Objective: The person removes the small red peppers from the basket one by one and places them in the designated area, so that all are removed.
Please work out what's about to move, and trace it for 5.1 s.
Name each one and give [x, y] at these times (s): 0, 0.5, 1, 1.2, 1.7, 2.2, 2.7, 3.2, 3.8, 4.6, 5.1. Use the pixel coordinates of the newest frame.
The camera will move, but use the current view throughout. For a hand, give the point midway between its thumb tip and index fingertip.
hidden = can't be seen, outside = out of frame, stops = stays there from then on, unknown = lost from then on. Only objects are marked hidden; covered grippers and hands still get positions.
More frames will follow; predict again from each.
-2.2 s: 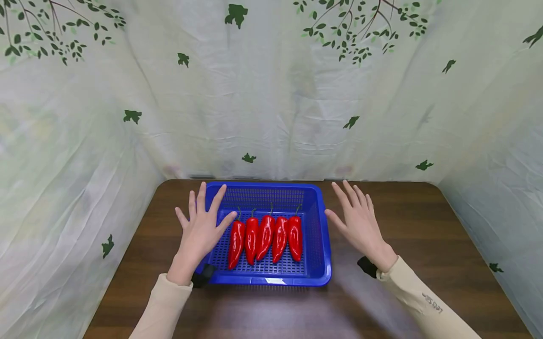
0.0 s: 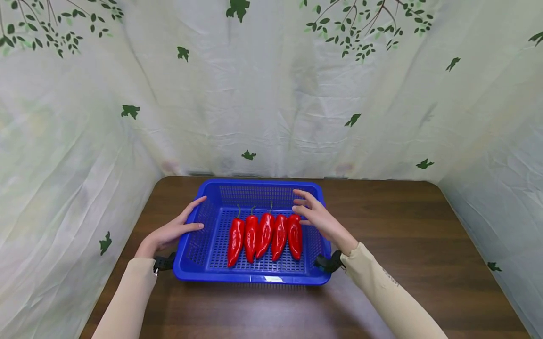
small red pepper: [295, 235] [295, 235] [295, 236] [294, 237] [291, 242] [288, 236] [293, 226] [308, 217] [329, 211] [344, 214] [346, 217]
right hand: [286, 199] [282, 204] [279, 216] [277, 220] [275, 227] [274, 221] [281, 211] [299, 201] [323, 194] [339, 197] [339, 201]

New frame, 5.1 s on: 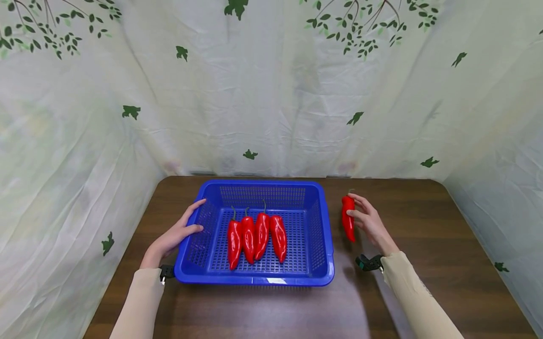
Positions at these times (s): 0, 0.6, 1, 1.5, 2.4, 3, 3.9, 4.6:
small red pepper: [349, 218] [344, 224] [344, 224] [347, 224] [334, 227] [336, 225] [342, 225] [341, 225]
right hand: [341, 201] [336, 209] [335, 209] [339, 208] [330, 212] [333, 212] [340, 212] [342, 202]

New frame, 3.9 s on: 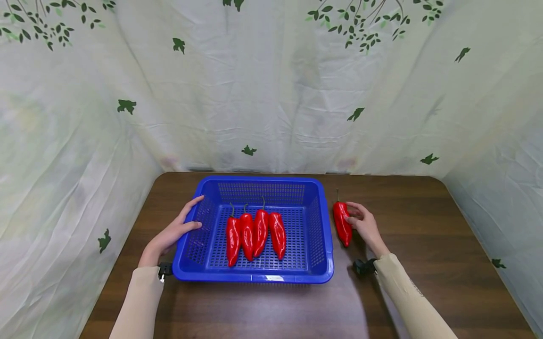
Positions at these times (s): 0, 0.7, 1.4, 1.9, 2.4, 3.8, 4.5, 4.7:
right hand: [340, 210] [342, 200] [317, 188] [303, 190] [285, 196] [266, 213] [262, 223] [263, 221]

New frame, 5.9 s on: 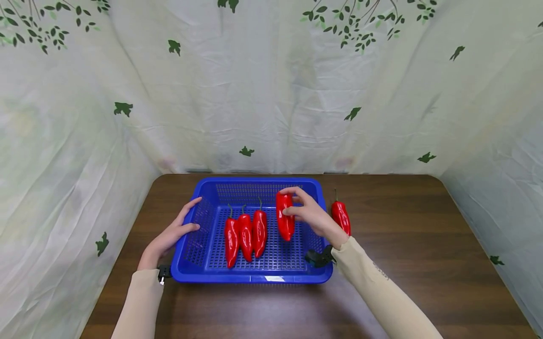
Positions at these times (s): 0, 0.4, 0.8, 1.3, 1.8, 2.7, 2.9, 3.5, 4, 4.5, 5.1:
small red pepper: [285, 216] [297, 212] [307, 208] [324, 206] [339, 209] [360, 213] [360, 215] [357, 219] stops
right hand: [274, 201] [286, 197] [298, 194] [315, 193] [332, 194] [352, 199] [352, 201] [350, 206] [347, 209] [350, 206] [348, 196]

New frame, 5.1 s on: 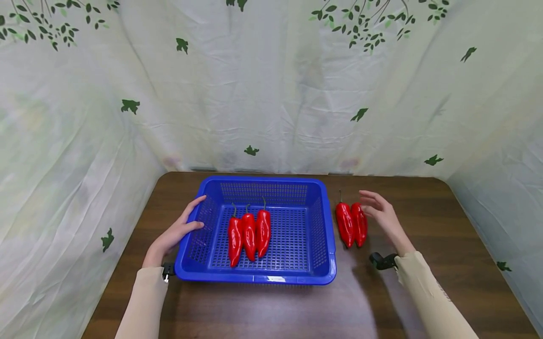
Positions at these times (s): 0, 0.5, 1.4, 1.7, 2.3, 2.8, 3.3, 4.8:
right hand: [354, 198] [333, 193] [295, 196] [283, 199] [269, 200] [260, 206] [256, 212] [250, 227]

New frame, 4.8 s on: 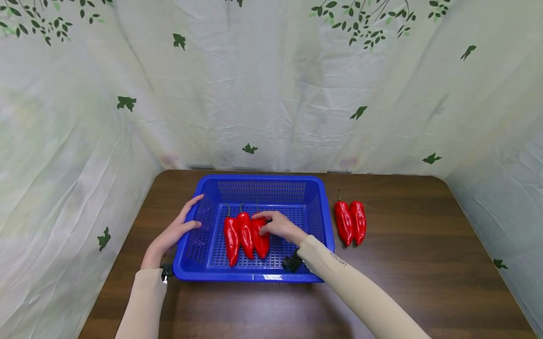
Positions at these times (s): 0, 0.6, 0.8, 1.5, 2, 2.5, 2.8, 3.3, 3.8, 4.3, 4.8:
small red pepper: [260, 237] [259, 232] [259, 229] [265, 219] [272, 211] [293, 205] [306, 204] [327, 199] [343, 200] [353, 203] [361, 205]
right hand: [249, 226] [247, 220] [246, 217] [253, 209] [261, 199] [282, 192] [295, 190] [318, 185] [335, 185] [344, 187] [354, 190]

